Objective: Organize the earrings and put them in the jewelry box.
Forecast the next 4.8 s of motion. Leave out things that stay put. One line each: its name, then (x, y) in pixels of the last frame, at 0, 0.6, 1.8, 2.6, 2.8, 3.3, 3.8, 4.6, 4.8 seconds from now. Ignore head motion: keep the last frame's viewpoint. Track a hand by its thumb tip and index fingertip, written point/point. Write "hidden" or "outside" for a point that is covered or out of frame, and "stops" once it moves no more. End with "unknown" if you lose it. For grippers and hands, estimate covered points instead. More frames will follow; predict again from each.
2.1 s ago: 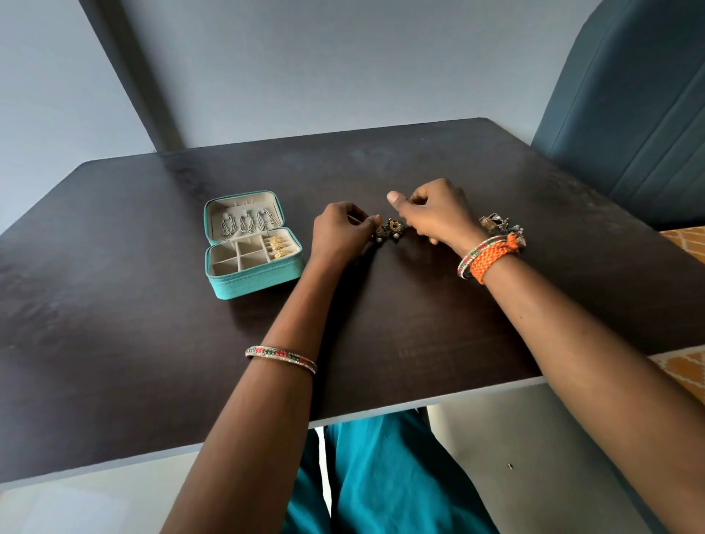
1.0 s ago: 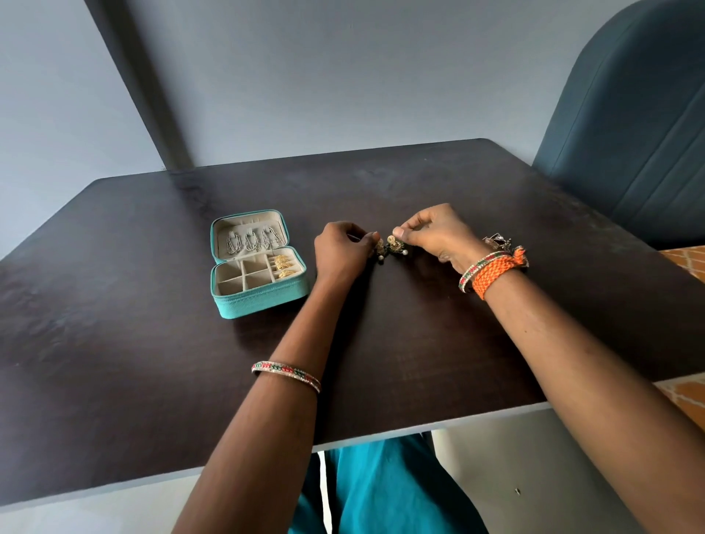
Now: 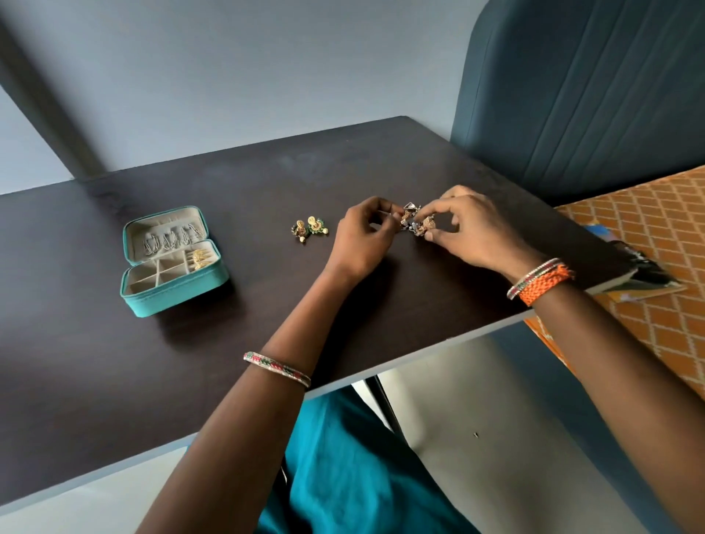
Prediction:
rose-gold bell earring: (427, 224) (397, 208) (362, 209) (294, 295) (292, 313) (295, 311) (287, 308) (291, 312) hidden
rose-gold bell earring: hidden hidden hidden (317, 287) (309, 310) stops
left hand: (393, 213)/(401, 216) (390, 199)/(391, 196) (365, 195)/(358, 198) (296, 287)/(288, 270) (293, 302)/(281, 279) (291, 294)/(286, 286) (283, 285)/(281, 290) (364, 184)/(377, 192) (377, 194)/(388, 199)
right hand: (425, 231)/(418, 221) (396, 196)/(393, 197) (390, 188)/(391, 193) (319, 283)/(311, 263) (309, 304)/(301, 276) (302, 297)/(298, 281) (302, 292)/(298, 282) (411, 188)/(406, 187) (398, 215)/(401, 215)

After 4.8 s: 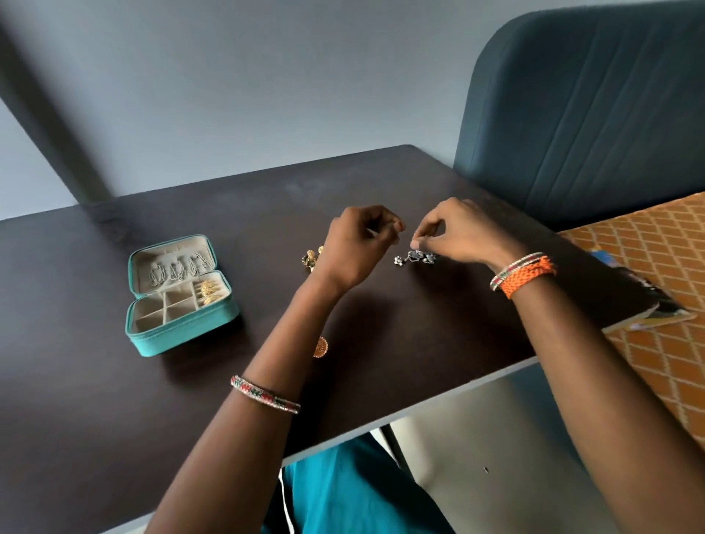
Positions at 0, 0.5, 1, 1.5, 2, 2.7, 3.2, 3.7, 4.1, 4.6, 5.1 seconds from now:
long silver dangling earring: (409, 258) (400, 250) (393, 241) (393, 254) (390, 254) (396, 245) (389, 241) (393, 252) (440, 338) (410, 331) (401, 323)
long silver dangling earring: (427, 258) (427, 258) (427, 258) (427, 258) (431, 258) (409, 238) (396, 241) (404, 248) (446, 336) (424, 327) (416, 314)
left hand: (392, 226)/(402, 230) (391, 230)/(396, 232) (401, 225)/(392, 220) (396, 224)/(388, 228) (396, 225)/(387, 229) (400, 222)/(393, 222) (392, 217)/(387, 217) (390, 235)/(392, 237) (419, 306)/(426, 315) (398, 302)/(404, 309) (382, 298)/(386, 309)
right hand: (411, 245)/(414, 245) (403, 235)/(405, 240) (399, 218)/(398, 227) (429, 252)/(428, 249) (432, 251)/(428, 249) (417, 219)/(431, 201) (400, 218)/(398, 208) (408, 229)/(403, 219) (434, 303)/(424, 298) (408, 301)/(405, 298) (401, 289)/(403, 294)

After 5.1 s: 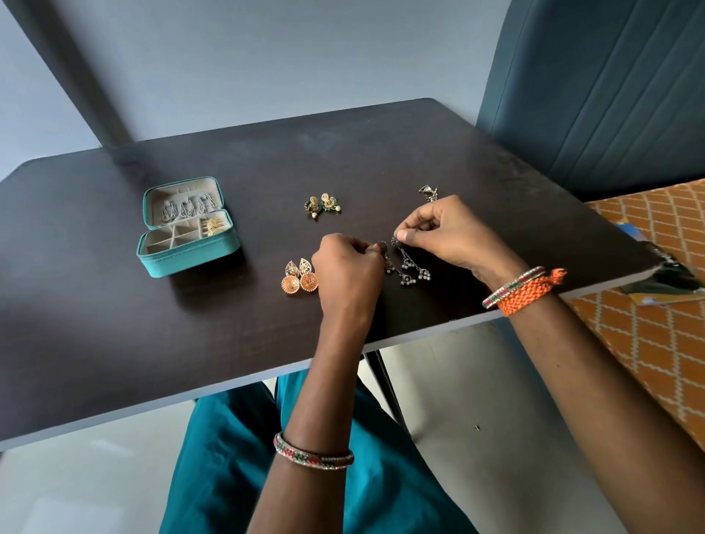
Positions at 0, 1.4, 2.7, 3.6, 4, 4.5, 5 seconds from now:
small triangular earring: (433, 196) (428, 195) (401, 184) (405, 187) (398, 177) (396, 188) (391, 193)
small triangular earring: (425, 189) (425, 189) (425, 189) (425, 189) (425, 189) (422, 194) (409, 175)
left hand: (374, 241)/(378, 253) (408, 178)/(411, 185) (395, 175)/(394, 168) (395, 186)/(406, 169) (397, 176)/(395, 168) (397, 179)/(395, 175) (390, 183)/(391, 178)
right hand: (396, 236)/(397, 240) (431, 204)/(433, 199) (410, 186)/(401, 181) (411, 179)/(406, 182) (448, 170)/(436, 159) (427, 184)/(421, 187) (411, 172)/(408, 162)

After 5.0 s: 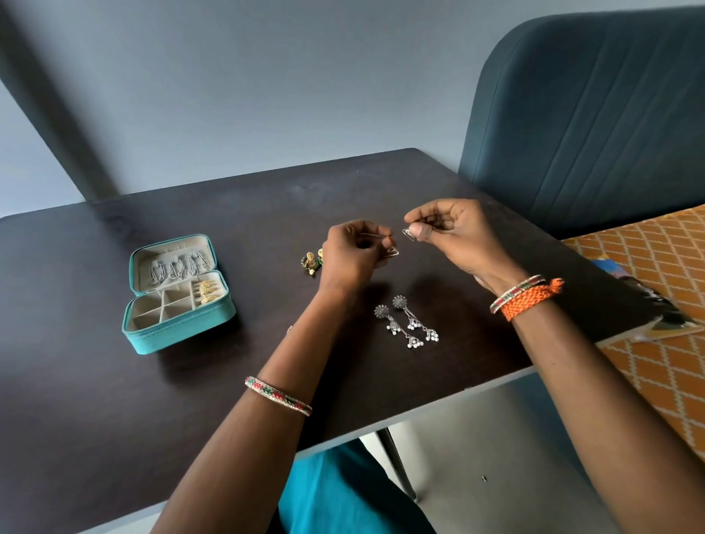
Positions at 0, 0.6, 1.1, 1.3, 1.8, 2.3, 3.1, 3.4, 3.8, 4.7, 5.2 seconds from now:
green and gold beaded earring: (311, 262) (311, 262) (311, 262) (311, 262) (311, 262) (284, 237) (222, 328) (210, 352) (200, 349) (186, 360) (105, 324)
green and gold beaded earring: (321, 255) (321, 255) (321, 255) (321, 255) (325, 259) (311, 230) (265, 317) (255, 338) (246, 331) (207, 346) (141, 291)
small triangular earring: (391, 251) (395, 273) stops
small triangular earring: (409, 232) (409, 268) stops
left hand: (389, 240)/(391, 236) (402, 266)/(398, 263) (385, 232)/(380, 226) (326, 215)/(334, 212) (308, 247)/(302, 254) (281, 221)/(281, 219) (225, 320)/(227, 303) (208, 338)/(213, 322) (214, 353)/(205, 318) (186, 351)/(185, 335) (105, 307)/(99, 300)
right hand: (409, 229)/(407, 220) (403, 263)/(405, 252) (401, 237)/(401, 233) (373, 221)/(370, 219) (318, 248)/(325, 248) (310, 216)/(312, 215) (287, 325)/(243, 297) (275, 341)/(236, 309) (246, 345)/(235, 297) (207, 338)/(191, 314) (144, 288)/(132, 279)

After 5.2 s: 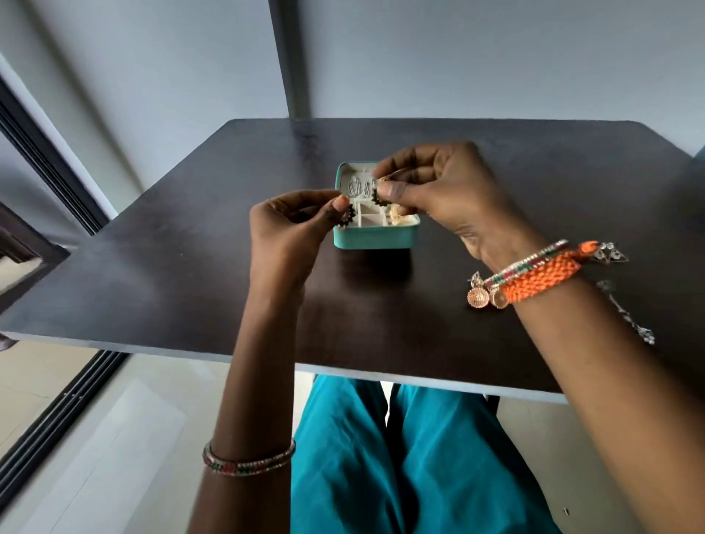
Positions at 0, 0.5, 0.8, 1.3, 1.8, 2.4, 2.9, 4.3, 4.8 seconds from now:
green and gold beaded earring: (345, 214) (346, 228) (348, 239) stops
green and gold beaded earring: (381, 194) (362, 227) (369, 220) (368, 223) (344, 230) (343, 241) stops
rose-gold bell earring: (477, 292) hidden hidden hidden hidden hidden hidden (482, 275) (486, 266)
rose-gold bell earring: (499, 297) (499, 297) (499, 297) (499, 297) (499, 297) (499, 297) hidden (497, 289) (538, 256)
left hand: (347, 200)/(341, 193) (345, 213)/(342, 213) (346, 218)/(347, 225) (349, 225)/(338, 221) (330, 229)/(341, 224) (327, 233)/(337, 227) (324, 230)/(336, 227) (482, 261)/(470, 268) (481, 230)/(492, 234)
right hand: (379, 192)/(377, 181) (364, 225)/(359, 216) (371, 215)/(371, 206) (368, 220)/(368, 211) (342, 233)/(349, 220) (337, 237)/(336, 232) (350, 225)/(351, 230) (488, 265)/(501, 288) (540, 233)/(543, 245)

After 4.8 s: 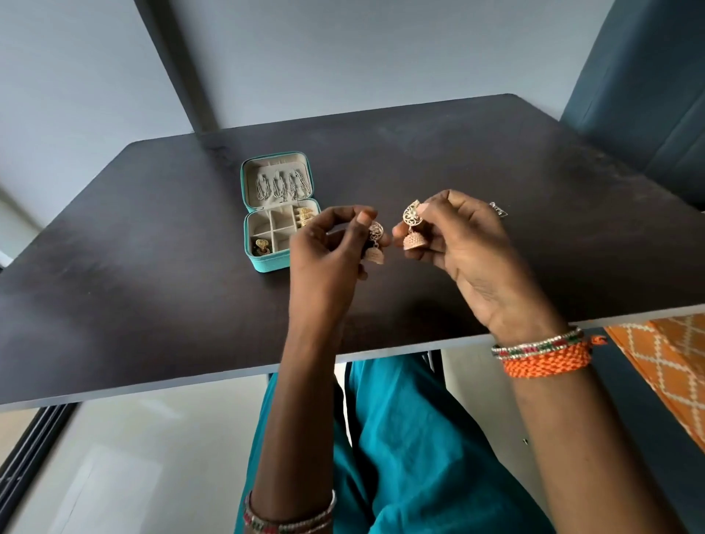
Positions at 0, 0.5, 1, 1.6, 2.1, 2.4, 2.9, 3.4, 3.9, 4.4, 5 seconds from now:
rose-gold bell earring: (374, 243) (369, 253) (365, 251) (340, 249) (337, 249) (315, 241) (248, 216) (268, 220) hidden hidden hidden
rose-gold bell earring: (413, 226) (386, 237) (377, 244) (363, 241) (361, 238) (337, 242) (291, 196) (297, 202) (291, 202) (261, 199) (254, 218)
left hand: (367, 212)/(377, 214) (365, 229)/(369, 218) (369, 230)/(370, 220) (337, 229)/(333, 210) (331, 241)/(335, 217) (316, 243)/(310, 221) (258, 206)/(259, 201) (252, 209)/(256, 204) (266, 214)/(263, 216) (259, 214)/(242, 215) (244, 218)/(244, 216)
right hand: (416, 205)/(417, 216) (393, 235)/(381, 226) (376, 224)/(364, 236) (368, 227)/(354, 207) (379, 228)/(350, 209) (334, 229)/(324, 212) (291, 191)/(289, 180) (297, 197)/(294, 184) (293, 196)/(289, 183) (265, 199)/(259, 187) (255, 212)/(255, 209)

